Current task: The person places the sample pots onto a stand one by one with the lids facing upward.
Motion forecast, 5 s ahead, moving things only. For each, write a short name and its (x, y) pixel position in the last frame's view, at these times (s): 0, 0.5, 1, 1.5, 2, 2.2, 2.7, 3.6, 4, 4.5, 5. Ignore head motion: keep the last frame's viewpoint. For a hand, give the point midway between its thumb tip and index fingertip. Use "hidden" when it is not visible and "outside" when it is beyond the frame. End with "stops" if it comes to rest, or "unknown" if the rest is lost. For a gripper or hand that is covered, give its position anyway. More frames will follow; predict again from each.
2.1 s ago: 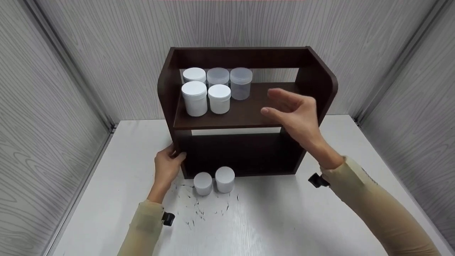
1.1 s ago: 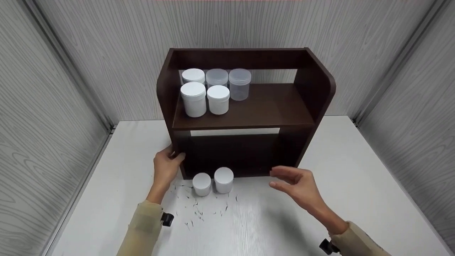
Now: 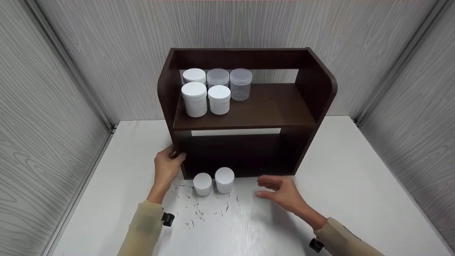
tall white sample pot: (225, 180) (225, 180) (225, 180) (225, 180) (225, 180) (225, 181) (227, 182) (231, 187) (233, 188) (233, 189) (237, 190)
right hand: (254, 182) (241, 177) (230, 172) (225, 171) (222, 173) (223, 173) (225, 175) (230, 180) (231, 181) (231, 181) (235, 183)

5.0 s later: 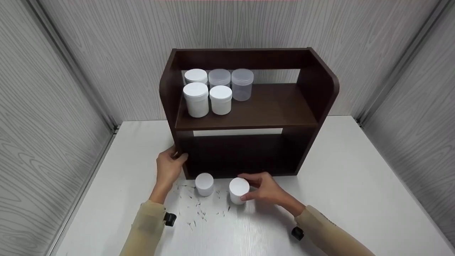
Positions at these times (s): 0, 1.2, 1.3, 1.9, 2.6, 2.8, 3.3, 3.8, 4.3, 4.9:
tall white sample pot: (239, 191) (256, 187) (256, 187) (261, 169) (262, 137) (261, 126) (255, 108) (248, 100) (245, 98) (245, 99)
right hand: (237, 184) (254, 180) (254, 179) (259, 160) (260, 127) (259, 115) (253, 96) (246, 87) stops

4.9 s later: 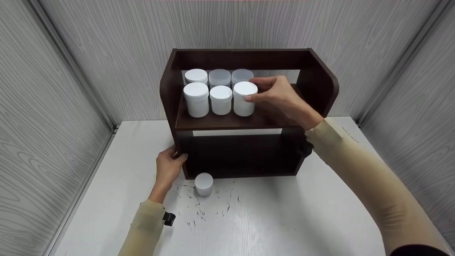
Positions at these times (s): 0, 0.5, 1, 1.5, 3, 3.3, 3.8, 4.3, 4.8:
right hand: (243, 86) (255, 94) (271, 118) (275, 154) (243, 187) (229, 185) (213, 178) (202, 177) (203, 180)

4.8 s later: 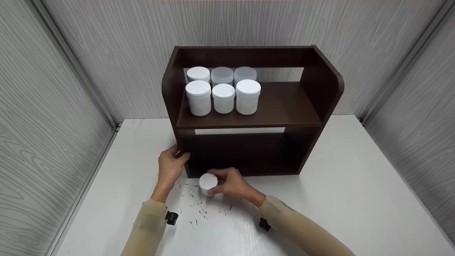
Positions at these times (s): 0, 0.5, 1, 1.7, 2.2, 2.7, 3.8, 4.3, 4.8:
short white sample pot: (208, 184) (216, 188) (217, 189) (227, 190) (244, 191) (257, 191) (272, 187) (275, 181) (279, 168)
right hand: (205, 178) (214, 182) (214, 183) (225, 183) (241, 185) (254, 185) (270, 180) (274, 174) (278, 161)

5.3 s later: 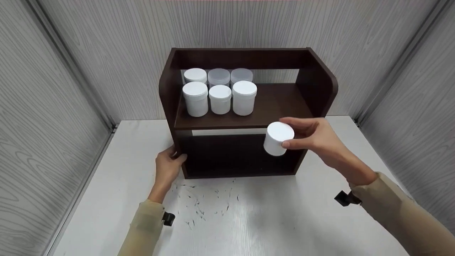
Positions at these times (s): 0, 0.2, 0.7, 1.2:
short white sample pot: (278, 138) (279, 124) (277, 92) (270, 82)
right hand: (277, 130) (278, 114) (275, 81) (268, 72)

